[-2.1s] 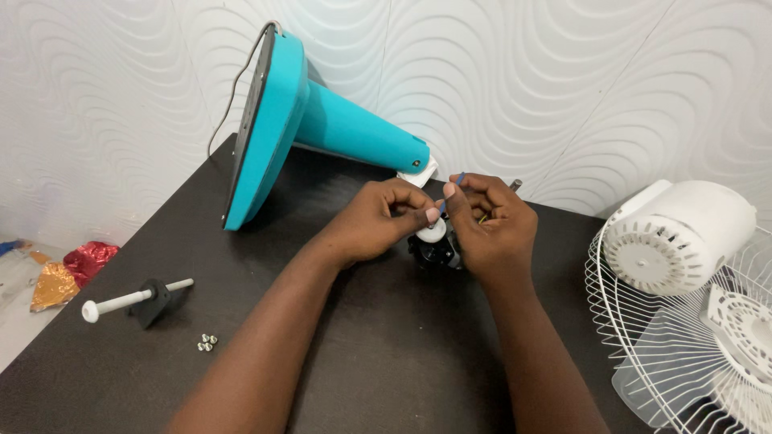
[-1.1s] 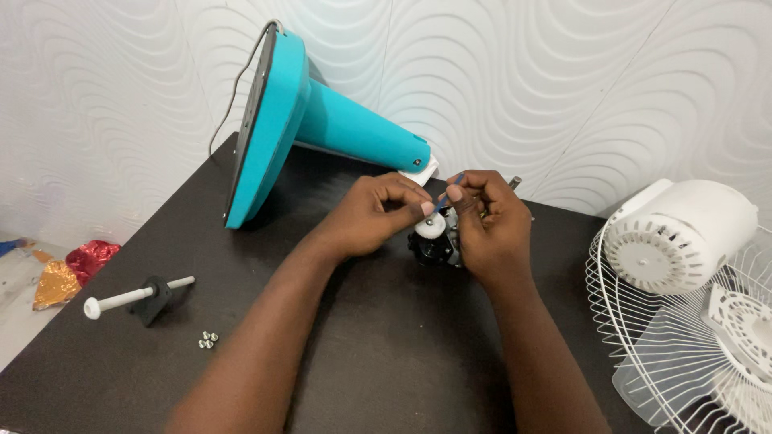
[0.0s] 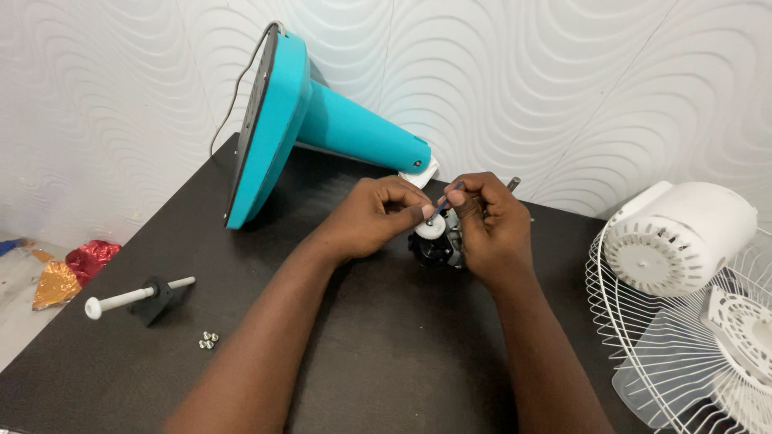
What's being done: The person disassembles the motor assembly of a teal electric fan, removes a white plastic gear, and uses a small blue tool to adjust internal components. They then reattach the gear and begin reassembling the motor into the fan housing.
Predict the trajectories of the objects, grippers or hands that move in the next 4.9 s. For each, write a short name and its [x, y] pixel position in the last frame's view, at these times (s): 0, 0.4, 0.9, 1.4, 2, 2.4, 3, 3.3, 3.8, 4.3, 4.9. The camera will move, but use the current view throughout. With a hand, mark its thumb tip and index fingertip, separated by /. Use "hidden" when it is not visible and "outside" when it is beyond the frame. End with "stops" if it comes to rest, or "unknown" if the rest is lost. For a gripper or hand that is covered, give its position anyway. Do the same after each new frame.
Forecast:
small blue tool: [448, 200] [448, 202] [450, 198] [451, 193] [452, 187] [453, 183] [449, 186] [450, 185] [452, 185] [454, 186] [459, 188]
left hand: [431, 212]/[429, 216] [432, 214]/[430, 219] [438, 210]/[443, 213] [445, 211]/[432, 210] [448, 206]/[428, 213] [447, 212]/[432, 215] [439, 210]/[437, 216] [439, 215]/[434, 217] [438, 220]/[429, 219] stops

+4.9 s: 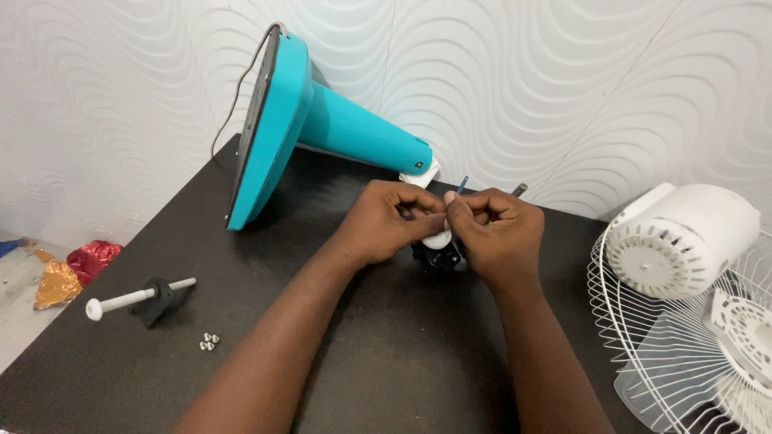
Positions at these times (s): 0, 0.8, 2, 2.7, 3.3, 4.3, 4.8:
left hand: [447, 223]/[442, 217] [448, 225]/[445, 216] [445, 218]/[442, 215] [442, 218]/[441, 216] [441, 216]/[438, 214] [451, 215]/[417, 225] [442, 213]/[443, 214]

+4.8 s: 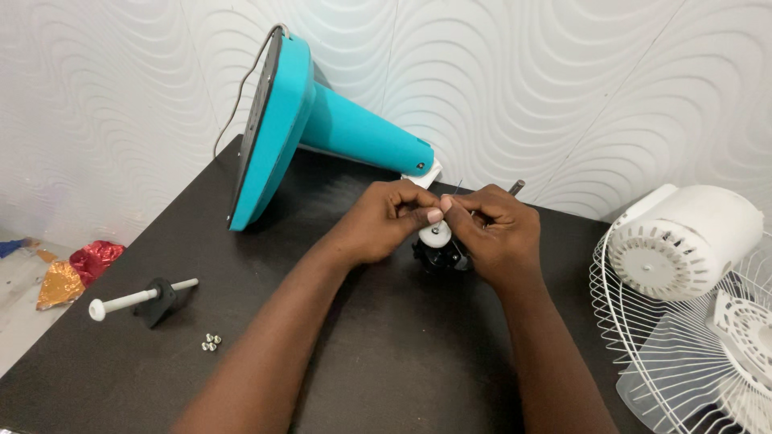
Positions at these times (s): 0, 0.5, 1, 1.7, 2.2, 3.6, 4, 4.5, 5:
small blue tool: [456, 190] [455, 192] [459, 190] [466, 195] [468, 189] [466, 191] [477, 191] [469, 201] [446, 214]
fan motor assembly with white gear: [451, 244] [452, 245] [453, 242] [454, 240] [449, 238] [446, 236] [453, 230] [452, 202] [448, 192]
left hand: [442, 213]/[444, 214] [443, 221]/[437, 222] [446, 243]/[441, 225] [439, 229]/[438, 224] [431, 230]/[425, 221] [430, 222]/[418, 222] [457, 258]/[444, 221] [446, 228]/[432, 186] [432, 226]/[426, 179]
right hand: [444, 204]/[447, 204] [444, 207]/[445, 206] [449, 204]/[452, 204] [456, 202]/[460, 193] [456, 192]/[463, 186] [451, 196]/[459, 193] [465, 192]/[473, 186] [461, 197]/[474, 194] [450, 211]/[458, 216]

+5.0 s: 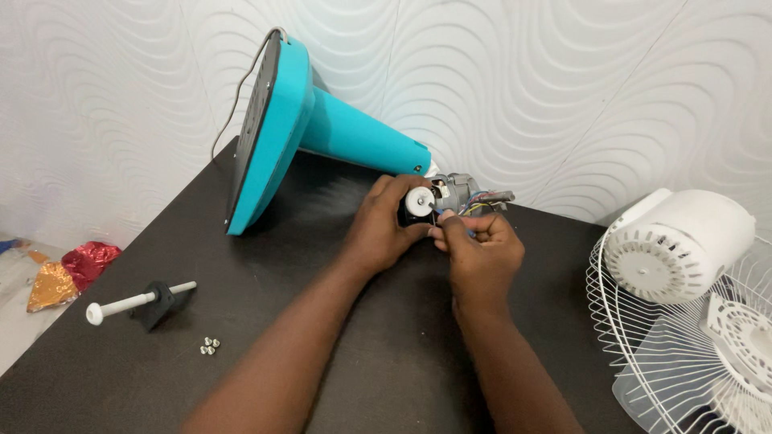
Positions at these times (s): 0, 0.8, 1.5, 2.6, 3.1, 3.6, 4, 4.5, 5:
small blue tool: [444, 217] [438, 233] [434, 214] stops
right hand: [448, 214]/[456, 219] [434, 226]/[430, 232] [436, 216]/[429, 228] [436, 220]/[440, 226] [435, 218]/[444, 217] [439, 218]/[430, 229] stops

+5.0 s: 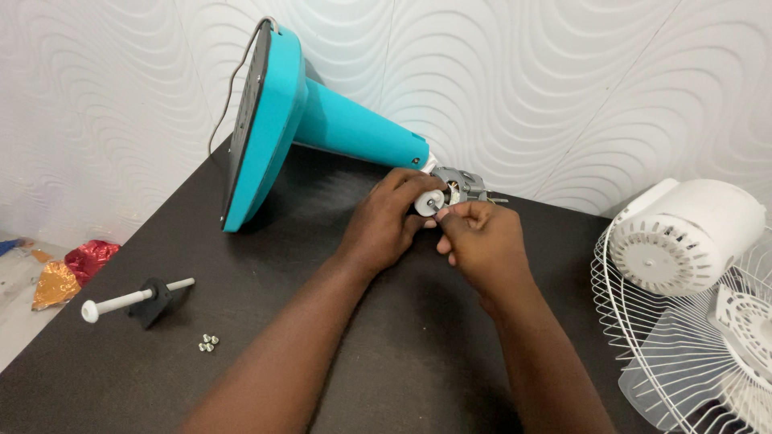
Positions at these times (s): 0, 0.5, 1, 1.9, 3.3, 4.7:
small blue tool: [437, 210] [440, 211] [448, 215] [457, 224] [438, 210] hidden
right hand: [439, 213]/[435, 224] [443, 214]/[448, 216] [442, 212]/[449, 210] [444, 212]/[448, 213] [442, 219]/[445, 215] [435, 222]/[440, 216]

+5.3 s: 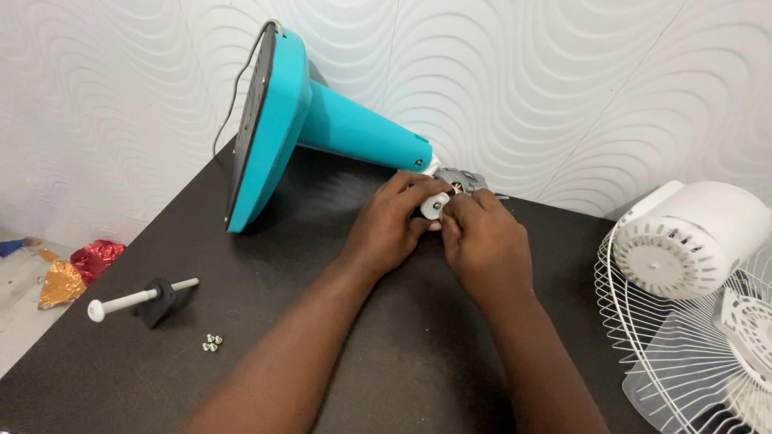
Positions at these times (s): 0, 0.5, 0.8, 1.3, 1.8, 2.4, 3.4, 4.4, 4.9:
small blue tool: hidden hidden [448, 210] hidden hidden hidden hidden [465, 221] [471, 209]
right hand: [444, 215]/[449, 211] [453, 205]/[457, 216] [457, 213]/[459, 226] [445, 214]/[452, 206] [450, 207]/[456, 217] [445, 212]/[454, 212] [448, 214]/[457, 213] [440, 209]/[454, 219] [440, 211]/[449, 220]

